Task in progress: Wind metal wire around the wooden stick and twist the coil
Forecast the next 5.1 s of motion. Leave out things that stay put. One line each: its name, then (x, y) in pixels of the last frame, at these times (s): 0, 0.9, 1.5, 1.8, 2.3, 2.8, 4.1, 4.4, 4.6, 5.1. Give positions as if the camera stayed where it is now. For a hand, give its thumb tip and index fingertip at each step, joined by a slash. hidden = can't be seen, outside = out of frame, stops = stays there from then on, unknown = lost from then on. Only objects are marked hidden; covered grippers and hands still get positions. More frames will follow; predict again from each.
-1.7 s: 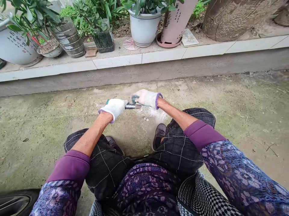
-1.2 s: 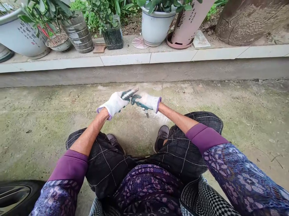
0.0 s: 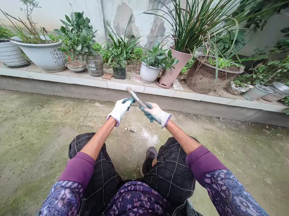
wooden stick with wire coil: (142, 104) (144, 100) (146, 101) (143, 120) (143, 109) (139, 113) (140, 117) (140, 123) (140, 114) (138, 105)
short wire-wrapped spool stick: (130, 130) (123, 131) (123, 142) (121, 134) (119, 134) (119, 134) (121, 133) (114, 134) (117, 135) (124, 137)
left hand: (133, 100)/(132, 101) (137, 105)/(138, 106) (137, 110)/(139, 111) (132, 118)/(133, 117) (134, 115)/(136, 115) (133, 116)/(133, 117) (132, 117)/(133, 117) (132, 121)/(134, 120) (133, 118)/(133, 119) (132, 116)/(135, 115)
right hand: (140, 110)/(141, 109) (144, 104)/(143, 98) (144, 105)/(144, 105) (143, 125)/(142, 125) (143, 112)/(143, 111) (140, 118)/(139, 117) (141, 121)/(141, 121) (142, 126)/(142, 126) (141, 118)/(140, 117) (138, 110)/(138, 109)

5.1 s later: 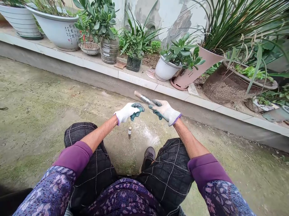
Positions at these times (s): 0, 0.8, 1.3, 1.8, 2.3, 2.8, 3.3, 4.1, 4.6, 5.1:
wooden stick with wire coil: (150, 102) (148, 105) (148, 112) (145, 117) (148, 102) (146, 121) (148, 116) (150, 110) (144, 121) (148, 115)
short wire-wrapped spool stick: (130, 133) (124, 130) (125, 125) (120, 133) (123, 132) (125, 131) (127, 130) (130, 128) (126, 128) hidden
left hand: (141, 112)/(144, 111) (140, 114)/(141, 114) (140, 115)/(142, 115) (138, 118)/(138, 119) (141, 116)/(141, 116) (138, 118)/(138, 118) (139, 116)/(140, 116) (141, 116)/(143, 116) (139, 117)/(140, 117) (143, 120)/(142, 120)
right hand: (149, 107)/(148, 106) (147, 111)/(147, 110) (147, 117)/(148, 117) (145, 120)/(145, 119) (148, 107)/(148, 107) (148, 127)/(147, 126) unknown

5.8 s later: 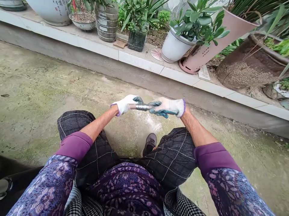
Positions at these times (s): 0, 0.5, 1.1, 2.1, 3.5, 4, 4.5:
wooden stick with wire coil: (148, 108) (150, 102) (152, 95) (151, 102) (155, 94) (154, 98) (153, 101)
short wire-wrapped spool stick: hidden (134, 114) (137, 120) hidden (134, 117) stops
left hand: (141, 106)/(142, 106) (140, 106)/(142, 107) (145, 106)/(146, 105) (145, 107)/(145, 107) (147, 109)/(147, 109) stops

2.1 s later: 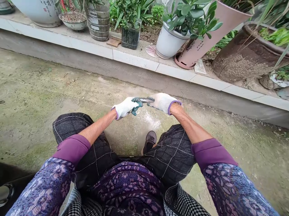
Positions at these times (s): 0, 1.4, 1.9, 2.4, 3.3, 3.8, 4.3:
wooden stick with wire coil: (147, 100) (150, 92) (149, 96) (149, 99) stops
right hand: (149, 105)/(150, 104) (152, 98)/(151, 97) unknown

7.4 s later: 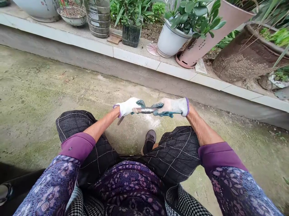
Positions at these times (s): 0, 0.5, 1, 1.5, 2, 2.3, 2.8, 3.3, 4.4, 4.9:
wooden stick with wire coil: (150, 110) (152, 103) (154, 96) (152, 110) (153, 99) (154, 94) (155, 99) (152, 91) hidden (152, 103)
short wire-wrapped spool stick: (121, 121) (126, 119) (131, 118) (129, 113) (130, 115) (137, 116) (132, 114) (133, 111) (130, 116) (135, 115)
left hand: (141, 109)/(143, 110) (143, 105)/(145, 104) (147, 100)/(146, 100) (142, 108)/(144, 106) (146, 105)/(146, 103) (148, 99)/(148, 99) (147, 100)/(148, 95) (147, 98)/(146, 97) (144, 113)/(147, 111) (148, 106)/(147, 106)

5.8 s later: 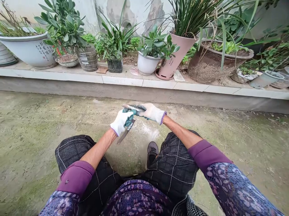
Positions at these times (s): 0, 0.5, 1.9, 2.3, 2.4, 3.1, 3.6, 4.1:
wooden stick with wire coil: (138, 110) (140, 108) (141, 115) (140, 108) (141, 110) (141, 112) (141, 113) (142, 107)
short wire-wrapped spool stick: (126, 132) (129, 132) (125, 138) hidden hidden hidden (127, 131) (133, 129)
left hand: (136, 113)/(132, 113) (137, 112)/(134, 113) (138, 120)/(137, 120) (137, 115)/(136, 115) (137, 115)/(136, 115) (138, 117)/(135, 119) (137, 119)/(136, 119) (136, 112)/(136, 112)

